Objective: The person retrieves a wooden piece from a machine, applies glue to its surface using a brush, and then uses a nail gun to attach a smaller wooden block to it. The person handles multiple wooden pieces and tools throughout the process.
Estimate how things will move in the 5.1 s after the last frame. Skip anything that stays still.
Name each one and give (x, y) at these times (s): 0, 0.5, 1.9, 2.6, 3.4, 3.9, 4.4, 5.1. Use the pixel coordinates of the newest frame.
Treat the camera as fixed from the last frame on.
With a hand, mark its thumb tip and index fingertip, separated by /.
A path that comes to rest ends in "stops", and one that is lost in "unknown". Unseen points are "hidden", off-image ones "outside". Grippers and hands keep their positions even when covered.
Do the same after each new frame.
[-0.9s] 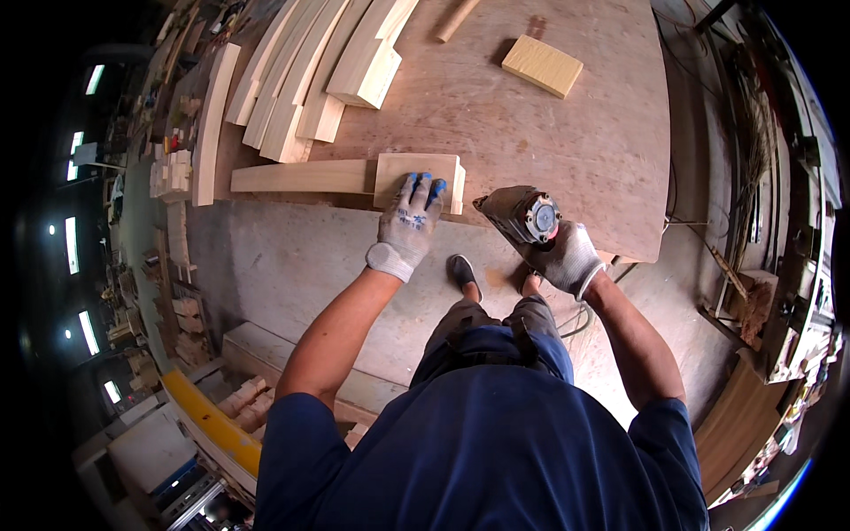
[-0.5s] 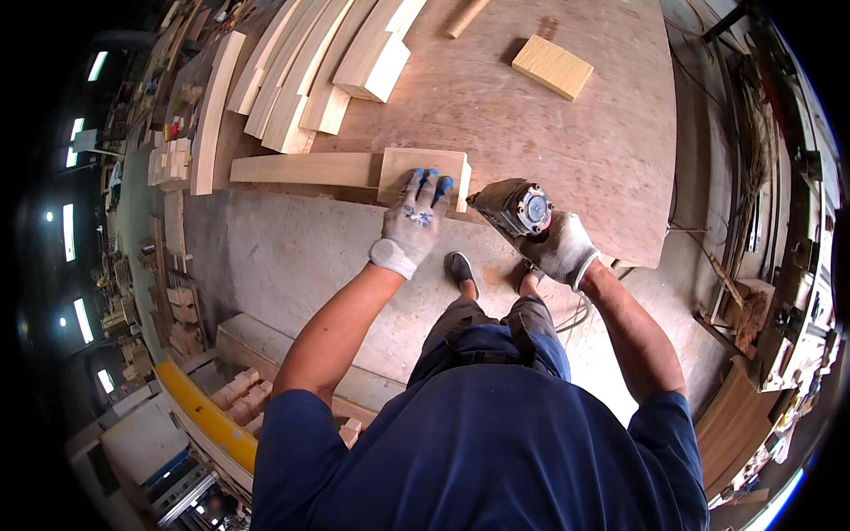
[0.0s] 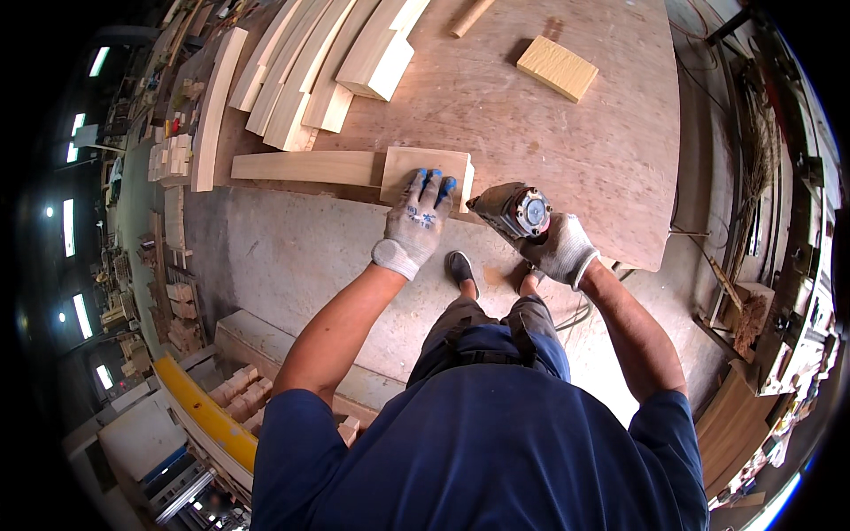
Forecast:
pneumatic nail gun: (513, 211) (512, 211) (520, 180) (518, 179) (517, 194) (528, 195) (531, 180) (386, 130)
right hand: (523, 244)/(528, 233) (523, 244)/(528, 232) (525, 213)/(530, 208) (527, 212)/(530, 208) (523, 226)/(529, 220) (530, 228)/(535, 221) (532, 222)/(537, 213) (394, 162)/(414, 157)

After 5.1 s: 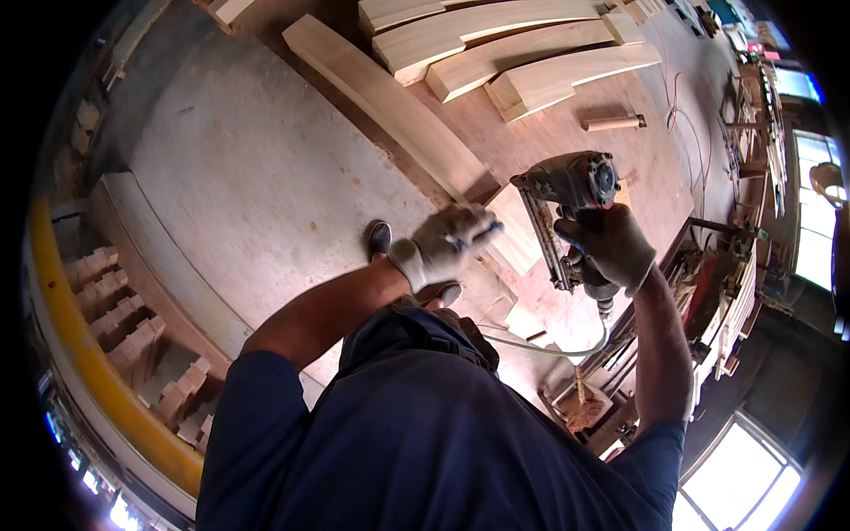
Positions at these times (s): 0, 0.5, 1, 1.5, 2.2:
pneumatic nail gun: (568, 196) (516, 179) (513, 180) (514, 180) (529, 168)
left hand: (483, 244)/(501, 227) (536, 245)/(530, 225) (534, 243)/(531, 229) (537, 242)/(534, 225) (550, 223)/(545, 215)
right hand: (559, 226)/(569, 233) (512, 201)/(524, 198) (506, 197)/(520, 195) (510, 196)/(524, 194) (520, 183)/(536, 184)

